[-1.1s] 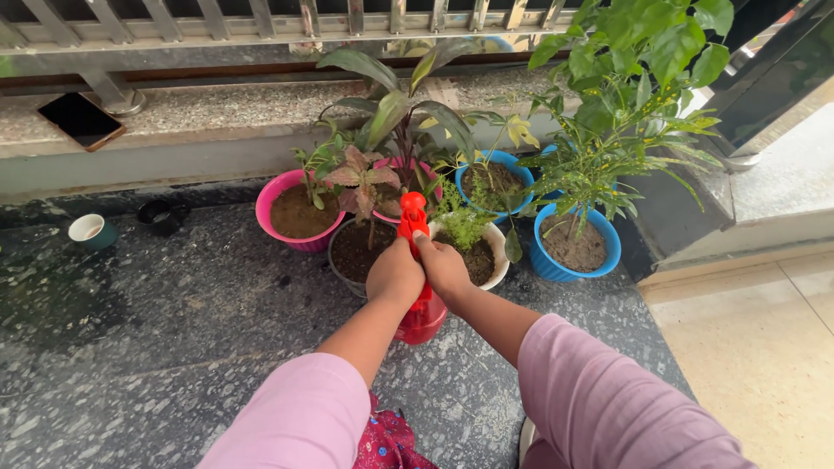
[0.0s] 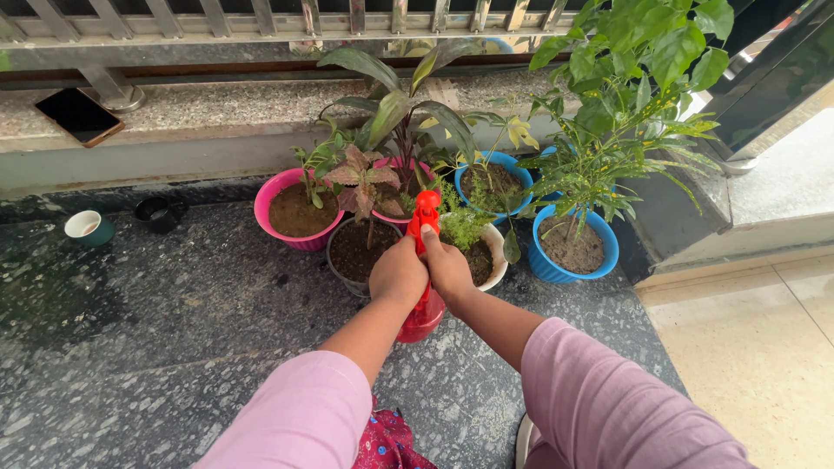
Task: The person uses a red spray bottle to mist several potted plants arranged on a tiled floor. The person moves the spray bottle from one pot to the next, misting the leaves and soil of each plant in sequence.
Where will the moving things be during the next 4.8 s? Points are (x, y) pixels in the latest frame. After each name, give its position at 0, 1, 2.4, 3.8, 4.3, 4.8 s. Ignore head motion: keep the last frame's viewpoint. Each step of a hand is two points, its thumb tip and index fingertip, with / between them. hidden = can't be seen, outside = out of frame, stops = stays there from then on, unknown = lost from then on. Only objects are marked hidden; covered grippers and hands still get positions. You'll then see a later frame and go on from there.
red spray bottle: (421, 289) (477, 316) (494, 299) (476, 362) stops
left hand: (419, 251)/(417, 252) (483, 268)/(481, 273) (490, 256)/(489, 250) (477, 332)/(468, 330) (479, 342)/(459, 330) (486, 345)/(463, 327)
right hand: (428, 229)/(417, 261) (496, 247)/(472, 282) (494, 227)/(484, 259) (472, 304)/(469, 331) (471, 302)/(469, 328) (475, 296)/(471, 324)

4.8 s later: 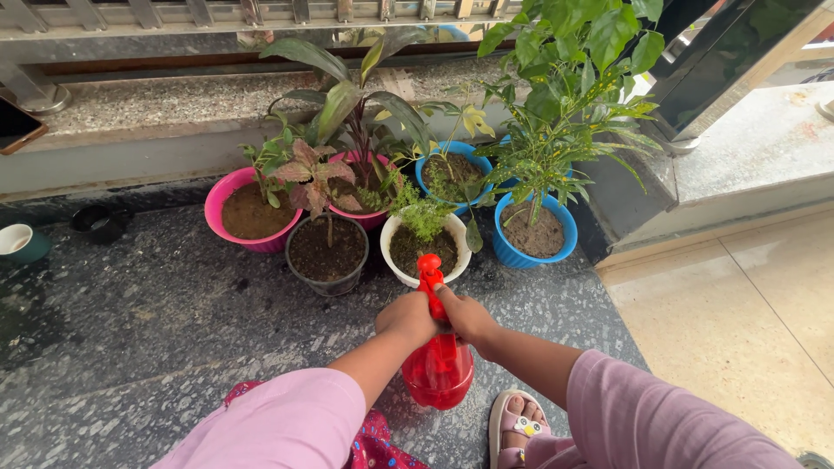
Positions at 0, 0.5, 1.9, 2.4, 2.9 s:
red spray bottle: (438, 348) (441, 347) (463, 335) (503, 294) (512, 287)
left hand: (451, 333)/(428, 317) (450, 331)/(433, 316) (481, 309)/(468, 295) (512, 272)/(496, 263) (510, 268)/(512, 243)
right hand: (438, 285)/(436, 313) (439, 283)/(441, 315) (477, 263)/(466, 298) (508, 233)/(503, 256) (519, 235)/(516, 259)

